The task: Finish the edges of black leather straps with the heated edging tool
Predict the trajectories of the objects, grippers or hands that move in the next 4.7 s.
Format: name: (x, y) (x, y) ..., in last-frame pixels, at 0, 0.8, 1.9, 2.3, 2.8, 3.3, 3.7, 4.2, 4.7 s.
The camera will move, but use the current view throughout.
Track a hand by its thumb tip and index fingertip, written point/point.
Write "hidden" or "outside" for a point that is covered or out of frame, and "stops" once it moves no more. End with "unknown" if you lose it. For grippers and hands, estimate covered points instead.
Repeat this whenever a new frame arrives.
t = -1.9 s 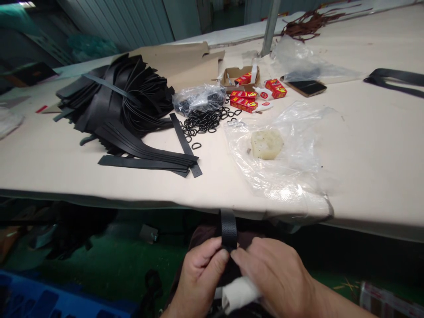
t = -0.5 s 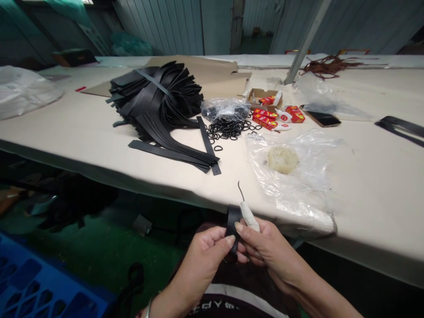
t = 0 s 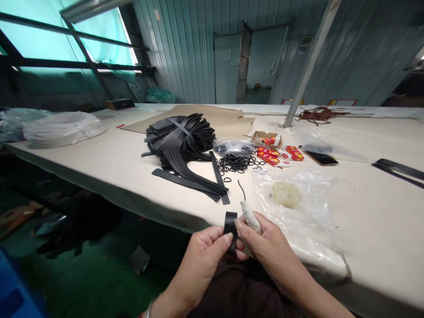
white-handled edging tool: (250, 217) (245, 266) (243, 261) (244, 259) (260, 219) (255, 219) (248, 222) (252, 222) (330, 200)
looped black leather strap: (231, 226) (240, 217) (241, 216) (240, 216) (240, 220) (237, 224) (230, 229) (234, 225) (249, 201)
left hand: (236, 234)/(245, 239) (246, 229)/(251, 224) (242, 228)/(247, 225) (243, 228)/(248, 223) (244, 227)/(242, 224) (244, 233)/(246, 232) (238, 241)/(245, 238) (242, 235)/(249, 240) (251, 215)/(257, 209)
right hand: (235, 218)/(241, 231) (256, 246)/(245, 240) (258, 241)/(246, 239) (257, 238)/(243, 235) (244, 219)/(247, 233) (240, 223)/(246, 237) (233, 231)/(239, 240) (237, 224)/(243, 234) (322, 191)/(307, 196)

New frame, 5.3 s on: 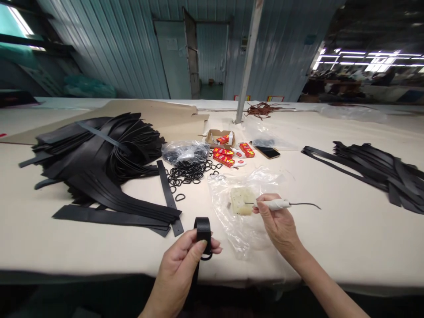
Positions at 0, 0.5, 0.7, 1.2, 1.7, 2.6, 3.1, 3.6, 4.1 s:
white-handled edging tool: (274, 205) (306, 229) (307, 253) (294, 262) (276, 258) (246, 250) (255, 274) (244, 306) (255, 317)
looped black leather strap: (203, 235) (211, 256) (215, 264) (220, 271) (218, 273) (221, 285) (212, 288) outside outside
left hand: (208, 238)/(214, 240) (204, 278)/(216, 261) (205, 286)/(221, 269) (208, 295)/(227, 277) (223, 291)/(235, 294) (222, 308)/outside (214, 295)/(225, 301) outside outside
right hand: (261, 201)/(260, 204) (301, 214)/(286, 221) (304, 237)/(281, 246) (289, 246)/(268, 258) (264, 247)/(254, 258) (233, 239)/(238, 265) (241, 278)/(240, 301) (226, 310)/outside outside

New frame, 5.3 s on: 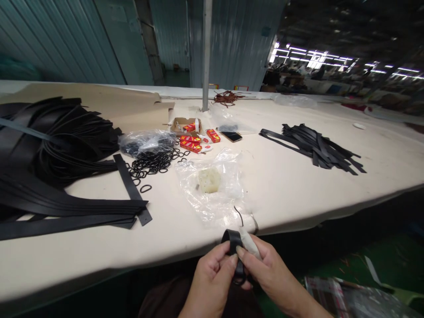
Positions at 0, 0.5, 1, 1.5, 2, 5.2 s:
white-handled edging tool: (249, 244) (275, 188) (259, 158) (132, 226) (145, 210) hidden
looped black leather strap: (234, 246) (275, 205) (265, 150) stops
black leather strap: (131, 186) (131, 186) (131, 186) (126, 187) (115, 179) hidden
left hand: (245, 257)/(247, 249) (218, 238)/(222, 241) (118, 208)/(125, 198) (110, 214)/(120, 208) (118, 216)/(126, 199) unknown
right hand: (233, 248)/(232, 256) (262, 192)/(269, 198) (243, 166)/(244, 173) (148, 221)/(142, 223) (155, 214)/(148, 211) unknown

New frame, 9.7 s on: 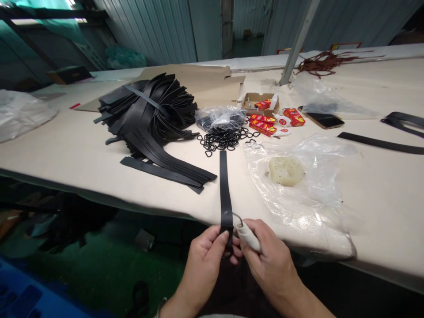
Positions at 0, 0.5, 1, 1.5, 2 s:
white-handled edging tool: (249, 238) (247, 226) (246, 227) (246, 222) (247, 219)
black leather strap: (225, 195) (227, 202) (229, 203) (231, 197) (232, 195)
left hand: (232, 231)/(240, 235) (235, 239)/(245, 243) (235, 238)/(240, 250) (236, 232)/(243, 244) (236, 228)/(246, 242)
right hand: (243, 235)/(237, 229) (230, 227)/(235, 238) (229, 229)/(236, 240) (232, 224)/(238, 234) (232, 221)/(239, 231)

